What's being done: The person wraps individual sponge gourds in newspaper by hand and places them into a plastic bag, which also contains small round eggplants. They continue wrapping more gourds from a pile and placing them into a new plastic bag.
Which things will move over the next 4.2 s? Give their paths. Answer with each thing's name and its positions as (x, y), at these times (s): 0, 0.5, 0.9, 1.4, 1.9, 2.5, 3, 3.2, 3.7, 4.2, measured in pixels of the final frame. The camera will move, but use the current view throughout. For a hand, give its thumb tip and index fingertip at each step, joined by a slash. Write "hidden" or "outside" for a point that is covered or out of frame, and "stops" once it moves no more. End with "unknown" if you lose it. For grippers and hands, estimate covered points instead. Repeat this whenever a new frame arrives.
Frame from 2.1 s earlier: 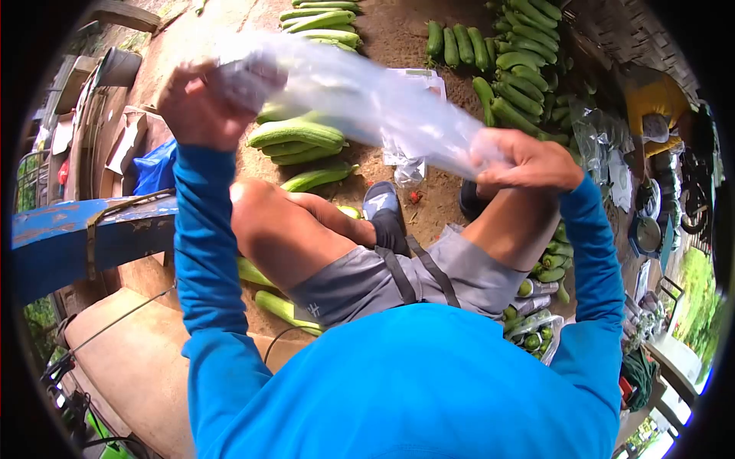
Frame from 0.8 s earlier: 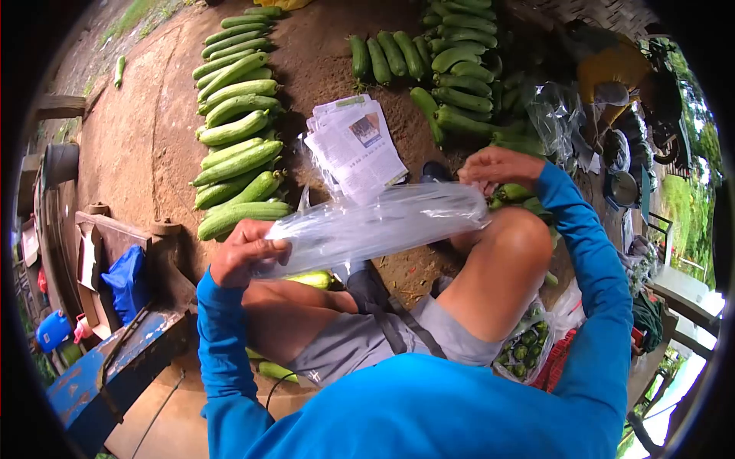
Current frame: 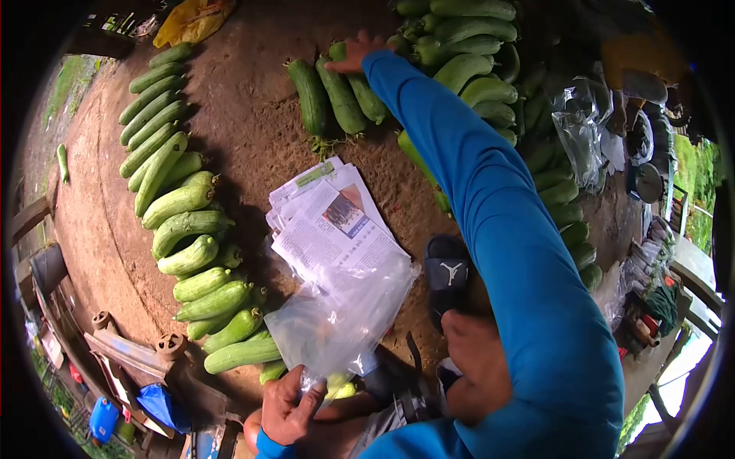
clear plastic bag: (335, 319) (326, 308) (331, 309) (319, 293) (321, 275) (308, 283) (306, 301) (306, 293) (336, 268) (316, 273)
green sponge gourd: (365, 92) (363, 92) (373, 99) (487, 55) (538, 89) hidden hidden hidden hidden hidden
pair of green sponge gourds, one curved: (398, 104) (398, 104) (398, 104) (398, 104) (398, 104) (398, 104) (372, 84) (381, 81) (500, 45) (522, 69)
left hand: (323, 384)/(317, 389) (316, 390)/(315, 389) (315, 376)/(313, 382) (300, 359)/(300, 367) (289, 329)/(290, 337) (302, 342)/(298, 349) (299, 377)/(294, 380) (301, 369)/(297, 371) (298, 346)/(293, 337) (292, 350)/(295, 346)
right hand: (330, 69)/(349, 38) (328, 70)/(341, 37) (334, 68)/(348, 37) outside (561, 67)/(562, 68) (352, 62)/(369, 36) (350, 71)/(366, 36) (353, 74)/(364, 36) (535, 31)/(499, 9) (538, 64)/(537, 58)

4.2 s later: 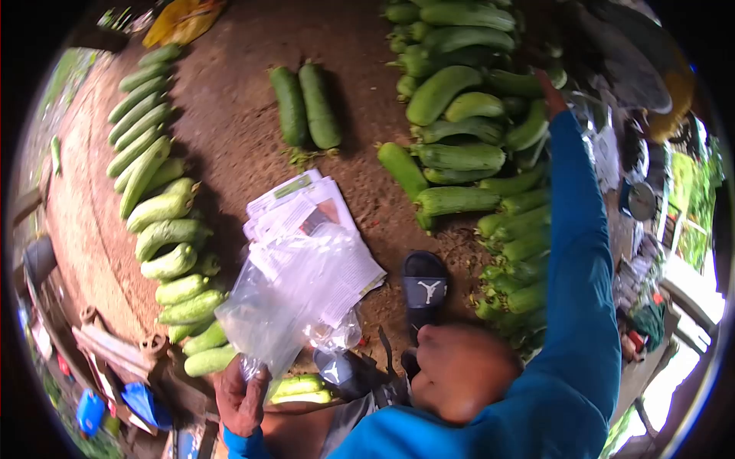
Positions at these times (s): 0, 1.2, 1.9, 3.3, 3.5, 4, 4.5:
clear plastic bag: (281, 296) (267, 334) (288, 300) (278, 318) (275, 320) (277, 317) (271, 318)
pair of dark green sponge gourds: (305, 107) (306, 118) (534, 41) hidden hidden hidden hidden
green sponge gourd: (457, 201) (457, 201) (457, 201) (517, 64) (516, 60) (509, 64) (509, 64)
green sponge gourd: (403, 170) (403, 170) (403, 170) (403, 170) (403, 170) (406, 177) (528, 88)
left hand: (257, 369)/(261, 364) (267, 403)/(266, 404) (272, 367)/(273, 367) (272, 384)/(270, 380) (276, 390)/(271, 377) (270, 384)/(267, 379) (269, 384)/(266, 380)
right hand: (535, 78)/(534, 71) (273, 97)/(292, 59) (540, 57)/(543, 56) (516, 43)/(520, 57) (492, 58)/(519, 73) (409, 209)/(437, 197) (535, 103)/(522, 104)

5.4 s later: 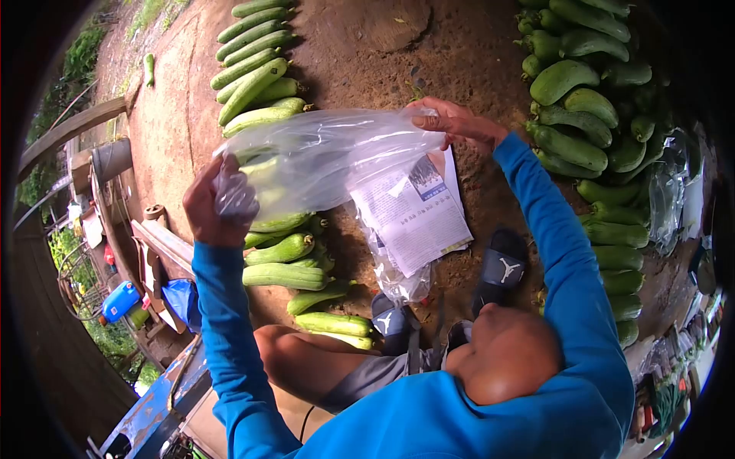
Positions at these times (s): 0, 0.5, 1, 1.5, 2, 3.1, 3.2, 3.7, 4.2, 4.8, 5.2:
clear plastic bag: (327, 158) (377, 78) (398, 70) (411, 73) (404, 72) (400, 105) stops
stack of newspaper sheets: (410, 204) (410, 204) (410, 204) (410, 204) (410, 204) (392, 221) (390, 227) (406, 222) (399, 235) (407, 222) (408, 224)
long light green sponge gourd: (285, 275) (285, 275) (285, 275) (285, 275) (285, 275) (285, 275) (285, 275) (285, 275) (285, 275) (273, 288) (276, 309)
left hand: (215, 158)/(232, 156) (266, 99)/(257, 90) (314, 82)/(313, 94) (343, 105)/(336, 110) (334, 84)/(338, 96) (355, 223)/(368, 212) (337, 228)/(362, 220) (391, 218)/(403, 218) (345, 267)/(346, 269) (273, 264)/(277, 274) (265, 299)/(271, 287)
right hand: (418, 117)/(410, 109) (466, 66)/(472, 63) (486, 97)/(491, 80) (485, 73)/(485, 65) (482, 91)/(486, 81) (423, 234)/(428, 232) (424, 237)/(427, 233) (449, 229)/(449, 235) (450, 232)/(454, 237) (428, 282)/(414, 252) (432, 281)/(420, 265)

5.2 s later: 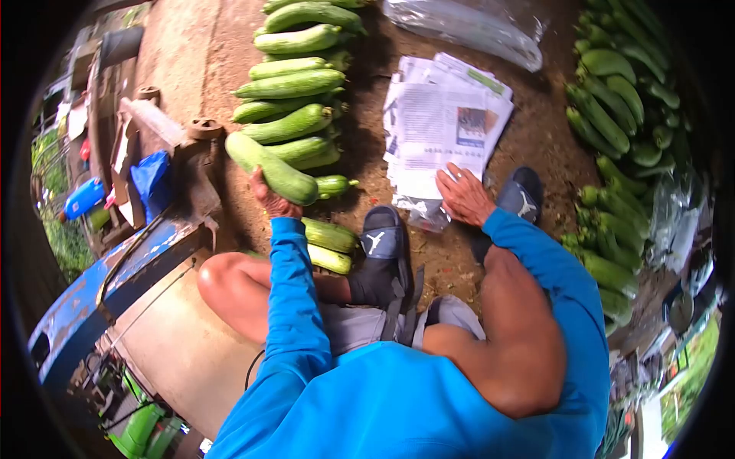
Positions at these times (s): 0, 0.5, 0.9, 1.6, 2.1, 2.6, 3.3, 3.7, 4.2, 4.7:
long light green sponge gourd: (271, 169) (418, 121) (454, 167) (446, 158) stops
left hand: (255, 164)/(266, 155) (409, 162)/(396, 131) (429, 176)/(447, 151) (416, 201)/(425, 189) (416, 201)/(423, 185) (413, 191)/(424, 175) (419, 176)/(423, 164) (447, 219)/(448, 207) (437, 213)/(443, 190) (462, 217)/(495, 193)
right hand: (447, 198)/(441, 175) (455, 203)/(454, 186) (459, 203)/(458, 195) (456, 198)/(467, 192) (461, 203)/(466, 197) (466, 192)/(470, 185) (477, 199)/(487, 183) (483, 188)/(488, 183) (485, 182)/(486, 180) (498, 175)/(491, 178)

